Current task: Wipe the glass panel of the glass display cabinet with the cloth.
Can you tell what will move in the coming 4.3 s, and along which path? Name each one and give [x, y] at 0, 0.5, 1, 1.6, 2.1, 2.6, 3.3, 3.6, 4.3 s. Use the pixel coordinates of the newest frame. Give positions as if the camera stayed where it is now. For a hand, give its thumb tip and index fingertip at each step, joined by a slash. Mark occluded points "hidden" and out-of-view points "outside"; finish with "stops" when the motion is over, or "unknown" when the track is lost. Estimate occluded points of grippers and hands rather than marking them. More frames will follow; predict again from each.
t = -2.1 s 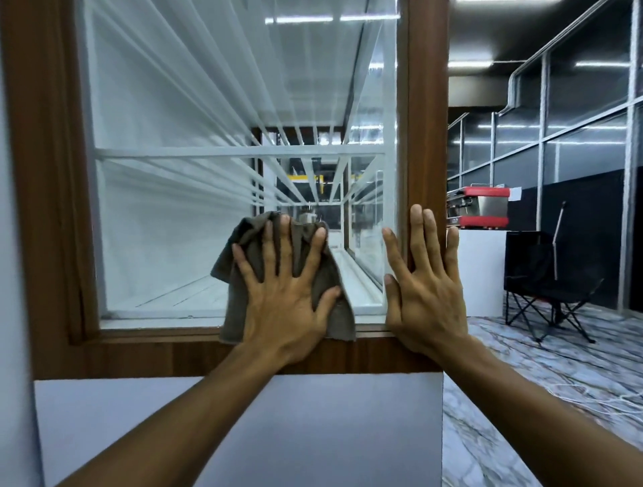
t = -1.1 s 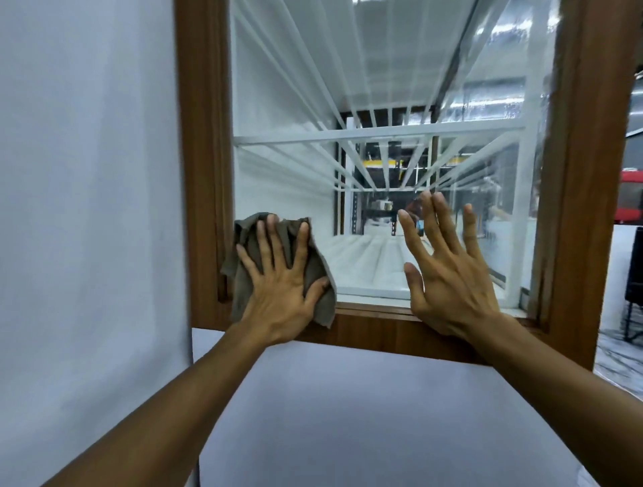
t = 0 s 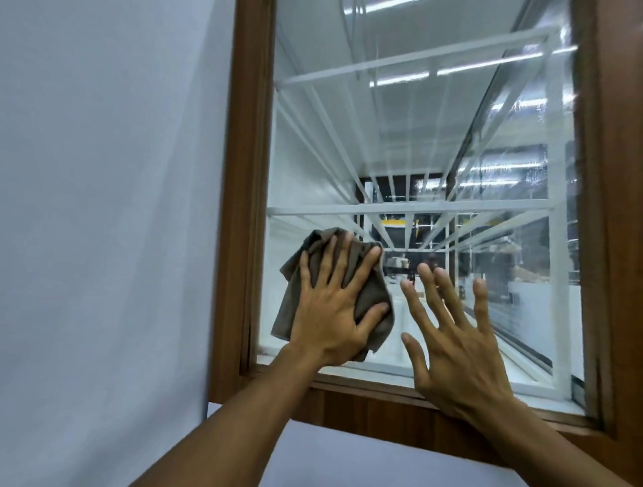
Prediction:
grey cloth: [335, 292] [293, 212] [366, 212] [470, 142] outside outside outside outside outside
left hand: [381, 300]/[369, 245] [325, 193]/[292, 157] [416, 206]/[393, 152] [530, 139]/[521, 78] outside outside outside outside outside
right hand: [409, 330]/[410, 278] [449, 208]/[454, 153] [452, 203]/[470, 143] [607, 85]/[639, 13] outside outside outside outside outside

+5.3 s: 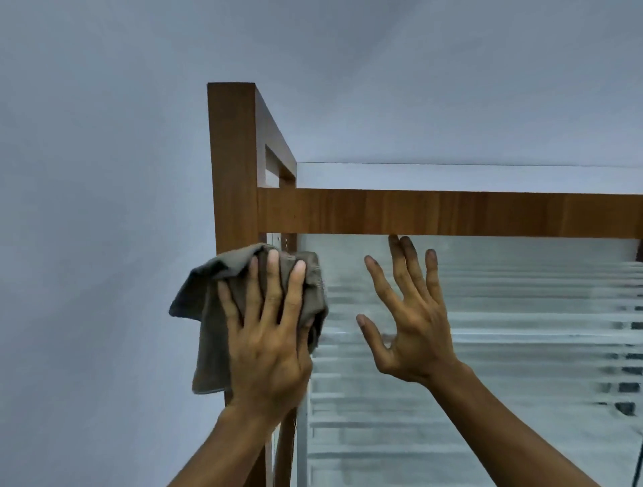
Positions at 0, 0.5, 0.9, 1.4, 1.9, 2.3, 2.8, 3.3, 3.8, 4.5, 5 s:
grey cloth: [253, 309] [325, 296] [329, 296] [367, 310] [357, 319] [357, 296] [358, 291] [429, 302] [444, 305] [509, 296] [575, 298]
left hand: [304, 306]/[291, 260] [366, 286]/[330, 237] [367, 281]/[325, 235] [404, 323]/[392, 264] [392, 330]/[382, 272] [401, 279]/[354, 237] [398, 262]/[342, 232] [467, 305]/[445, 251] [477, 317]/[472, 260] [543, 278]/[507, 236] [613, 300]/[599, 244]
right hand: [357, 306]/[373, 250] [438, 303]/[451, 251] [437, 304]/[451, 254] [439, 306]/[453, 252] [447, 306]/[461, 252] [502, 312]/[529, 261] [503, 316]/[525, 263] [503, 316]/[525, 264] [521, 323]/[536, 269] [607, 312]/[631, 263] outside

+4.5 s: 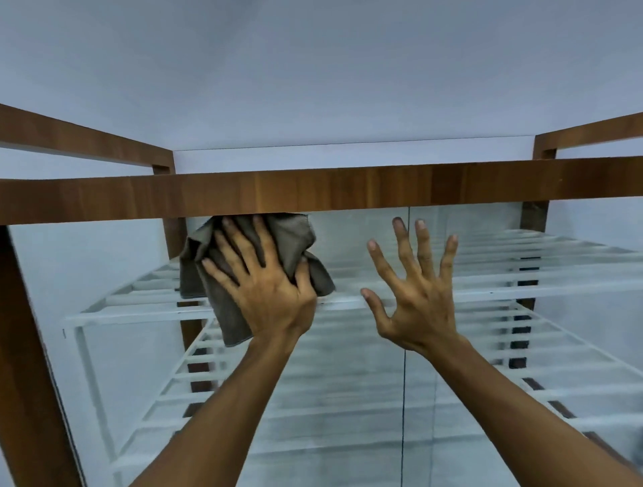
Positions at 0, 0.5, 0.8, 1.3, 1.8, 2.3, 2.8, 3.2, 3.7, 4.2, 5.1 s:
grey cloth: [254, 271] [325, 269] [325, 275] [337, 272] [341, 277] [341, 286] [338, 294] [340, 309] [296, 300] [178, 290] [102, 308]
left hand: [296, 253]/[249, 215] [366, 269]/[342, 217] [372, 272]/[352, 221] [386, 269]/[360, 217] [386, 272]/[352, 225] [383, 285]/[362, 237] [378, 291]/[361, 246] [378, 309]/[366, 264] [332, 297]/[319, 249] [217, 278]/[177, 235] [139, 281]/[80, 254]
right hand: [363, 281]/[377, 233] [414, 269]/[430, 227] [419, 274]/[429, 234] [420, 274]/[429, 235] [421, 275]/[430, 236] [420, 275]/[430, 236] [420, 275]/[429, 236] [419, 282]/[430, 243] [368, 294]/[366, 256] [278, 295]/[294, 254] [205, 298]/[206, 256]

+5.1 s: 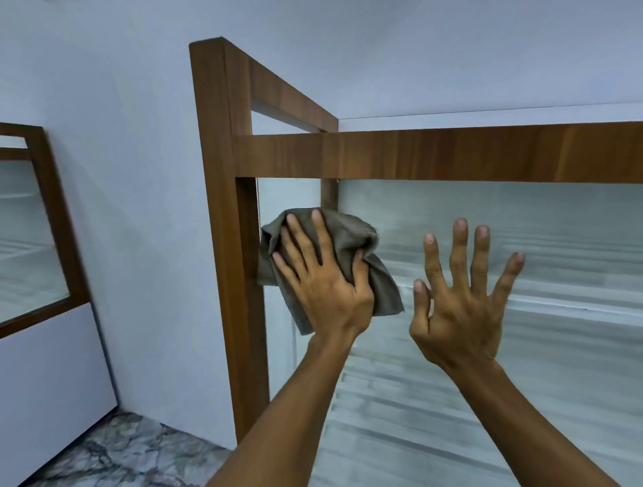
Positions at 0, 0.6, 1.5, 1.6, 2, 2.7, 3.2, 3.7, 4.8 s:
grey cloth: [323, 267] [347, 243] [318, 316] [318, 319] [316, 317] [319, 333] [328, 375] [348, 384] [404, 353]
left hand: [357, 246]/[309, 212] [388, 240]/[360, 183] [352, 304]/[317, 262] [351, 309]/[320, 266] [351, 307]/[318, 265] [356, 339]/[324, 287] [364, 384]/[346, 337] [390, 399]/[380, 344] [455, 371]/[435, 318]
right hand: [422, 275]/[437, 229] [423, 277]/[438, 231] [409, 311]/[419, 268] [409, 311]/[419, 267] [408, 311]/[418, 267] [405, 369]/[411, 322] [469, 418]/[500, 367] [486, 426]/[521, 371] [520, 432]/[565, 387]

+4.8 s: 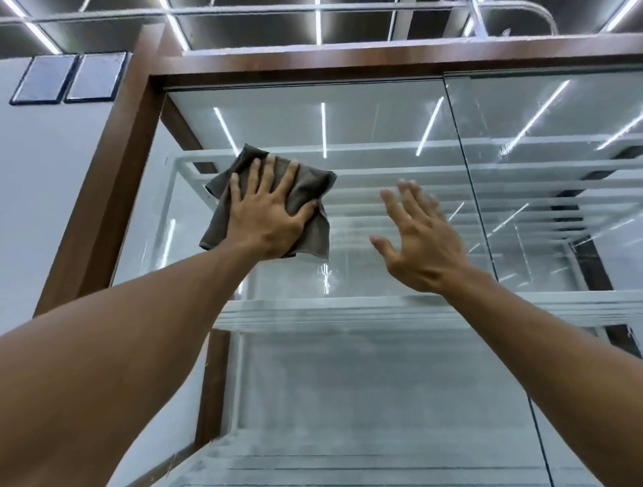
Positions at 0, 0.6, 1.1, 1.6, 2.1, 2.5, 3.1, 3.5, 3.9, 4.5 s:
grey cloth: [271, 203] [295, 201] [287, 244] [346, 255] [350, 253] [383, 229] [396, 212] [385, 217] [415, 231] [428, 287]
left hand: [312, 198]/[292, 159] [338, 194]/[315, 159] [337, 247]/[322, 198] [396, 262]/[382, 210] [396, 263]/[389, 212] [432, 239]/[419, 192] [443, 207]/[419, 168] [422, 209]/[390, 170] [467, 235]/[444, 184] [486, 301]/[469, 241]
right hand: [370, 232]/[387, 186] [393, 235]/[400, 191] [430, 259]/[432, 208] [431, 265]/[436, 209] [435, 266]/[436, 209] [455, 259]/[455, 209] [501, 252]/[498, 206] [502, 252]/[500, 207] [502, 252]/[498, 208] [526, 291]/[510, 235]

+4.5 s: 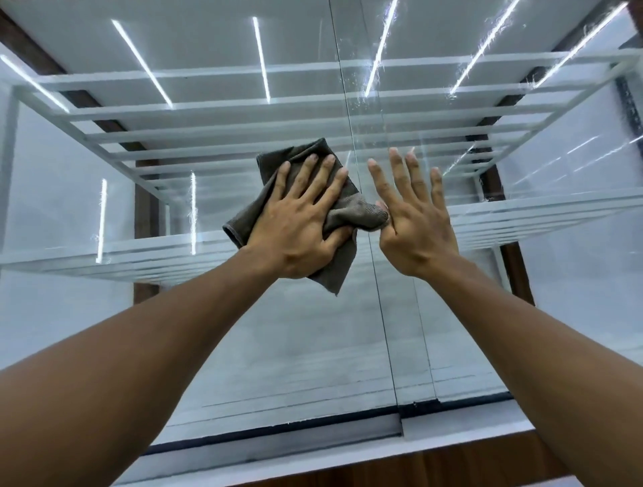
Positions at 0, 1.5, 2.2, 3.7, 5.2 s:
grey cloth: [301, 213] [242, 271] [185, 358] [163, 331] [109, 396]
left hand: [350, 221]/[341, 165] [283, 278]/[267, 219] [225, 367]/[217, 296] [198, 341]/[195, 271] [151, 422]/[180, 349]
right hand: [386, 208]/[377, 157] [347, 318]/[358, 266] [261, 312]/[264, 261] [237, 315]/[246, 258] [277, 337]/[279, 282]

